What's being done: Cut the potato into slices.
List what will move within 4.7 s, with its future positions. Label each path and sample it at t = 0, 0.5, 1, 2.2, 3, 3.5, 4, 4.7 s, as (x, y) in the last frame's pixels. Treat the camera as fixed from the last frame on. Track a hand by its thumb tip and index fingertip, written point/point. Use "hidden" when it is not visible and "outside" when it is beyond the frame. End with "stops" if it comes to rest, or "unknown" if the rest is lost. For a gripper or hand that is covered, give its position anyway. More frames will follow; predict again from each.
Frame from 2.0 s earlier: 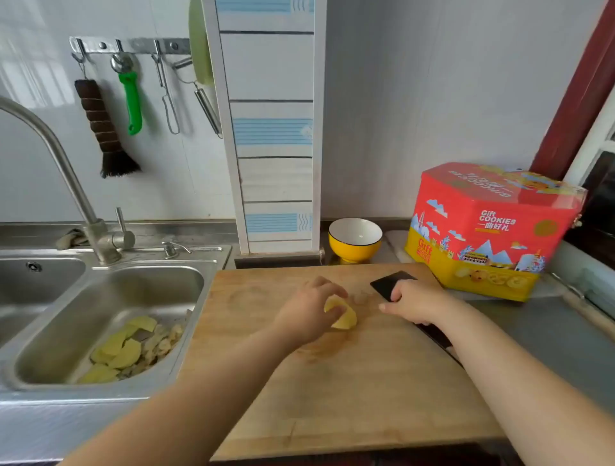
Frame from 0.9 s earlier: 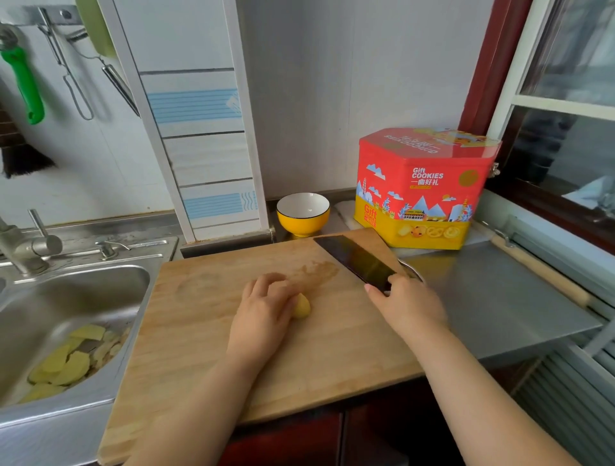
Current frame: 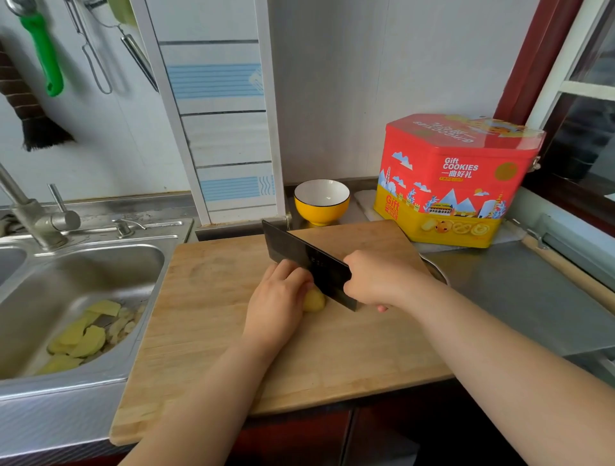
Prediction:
cleaver with dark blade and wooden handle: (310, 264) (308, 255) (304, 259) (341, 286) (319, 267) (310, 256) (309, 254) (306, 261)
left hand: (305, 283)/(309, 282) (309, 281)/(313, 278) (308, 282)/(311, 281) (356, 257)/(336, 269) (312, 288)/(310, 284) (310, 281)/(312, 278) (309, 280)/(310, 278) (306, 283)/(305, 282)
right hand: (355, 278)/(342, 258) (351, 274)/(343, 267) (347, 280)/(346, 282) (375, 282)/(360, 262) (349, 280)/(352, 276) (344, 273)/(346, 271) (345, 273)/(348, 267) (344, 285)/(352, 294)

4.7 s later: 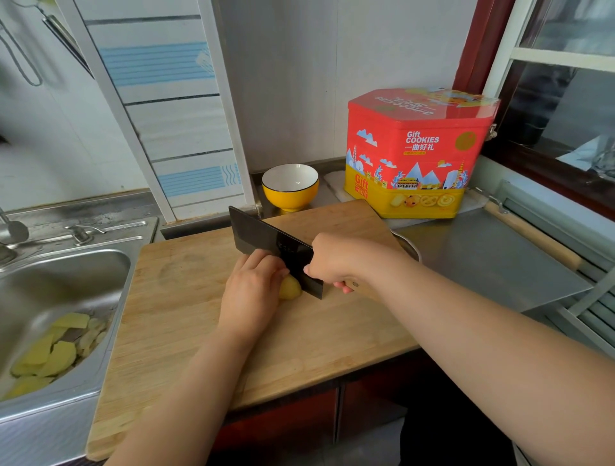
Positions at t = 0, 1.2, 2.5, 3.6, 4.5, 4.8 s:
cleaver with dark blade and wooden handle: (279, 249) (276, 241) (271, 236) (267, 248) (268, 237) (266, 235)
right hand: (318, 268)/(327, 276) (314, 256)/(323, 257) (306, 250)/(314, 246) (305, 268)/(317, 277) (298, 250)/(312, 249) (299, 247)/(318, 253)

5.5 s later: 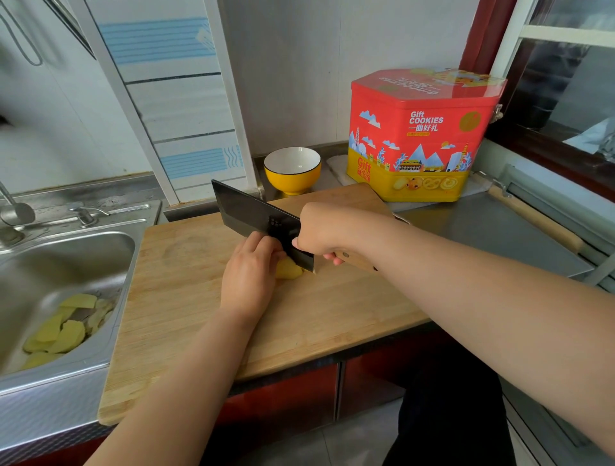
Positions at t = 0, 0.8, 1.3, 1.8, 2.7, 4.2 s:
right hand: (310, 238)/(319, 249) (299, 245)/(321, 255) (299, 228)/(325, 244) (297, 228)/(322, 241) (302, 246)/(311, 245) (300, 233)/(329, 248)

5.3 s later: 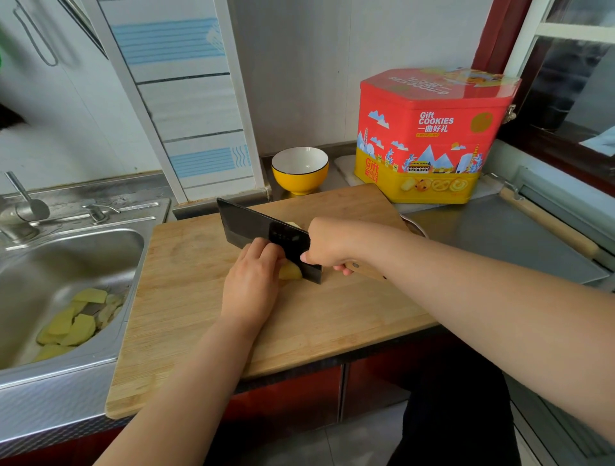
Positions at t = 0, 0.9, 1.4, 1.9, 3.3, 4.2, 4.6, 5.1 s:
cleaver with dark blade and wooden handle: (271, 235) (282, 233) (271, 219) (271, 226) (265, 227) (270, 233) (266, 220) (265, 226)
right hand: (308, 250)/(330, 264) (305, 247)/(322, 254) (300, 228)/(327, 245) (300, 234)/(328, 251) (303, 239)/(321, 254) (299, 247)/(320, 260) (295, 231)/(322, 250) (293, 237)/(321, 254)

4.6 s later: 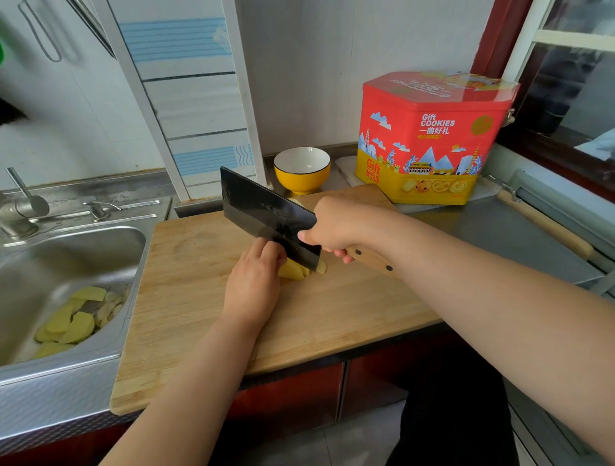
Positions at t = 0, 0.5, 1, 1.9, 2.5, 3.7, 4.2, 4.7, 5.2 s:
cleaver with dark blade and wooden handle: (272, 218) (270, 224) (269, 225) (263, 231) (274, 231) (269, 226) (269, 224) (267, 226) (263, 228)
right hand: (300, 229)/(327, 248) (298, 235)/(326, 252) (298, 239)/(318, 245) (300, 251)/(315, 259) (297, 243)/(320, 256) (297, 236)/(325, 252) (295, 235)/(322, 253) (295, 236)/(323, 253) (300, 240)/(321, 259)

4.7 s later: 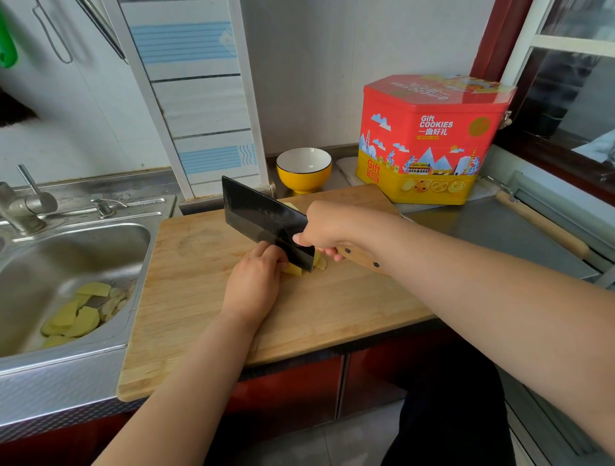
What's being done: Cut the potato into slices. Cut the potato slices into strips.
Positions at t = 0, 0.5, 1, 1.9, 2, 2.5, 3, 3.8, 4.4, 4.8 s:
cleaver with dark blade and wooden handle: (269, 222) (265, 224) (263, 229) (271, 230) (271, 230) (281, 210) (284, 210) (286, 229) (296, 230) (300, 219)
peeled potato half: (291, 268) (292, 269) (289, 268) (294, 270) (294, 269) (298, 263) stops
thin potato slice: hidden hidden hidden hidden hidden hidden hidden (309, 203) (305, 208) (298, 139)
left hand: (279, 261)/(283, 262) (277, 262)/(279, 262) (274, 263)/(279, 263) (283, 268)/(286, 265) (284, 268)/(286, 267) (287, 265)/(284, 259) (262, 219)/(256, 204) (311, 210)/(312, 196) (318, 202)/(312, 202) (291, 127)/(297, 127)
right hand: (296, 232)/(323, 248) (301, 236)/(321, 255) (297, 244)/(314, 258) (293, 238)/(315, 255) (293, 236)/(315, 253) (302, 215)/(326, 232) (307, 219)/(325, 234) (312, 245)/(326, 220) (319, 245)/(329, 220) (333, 236)/(349, 220)

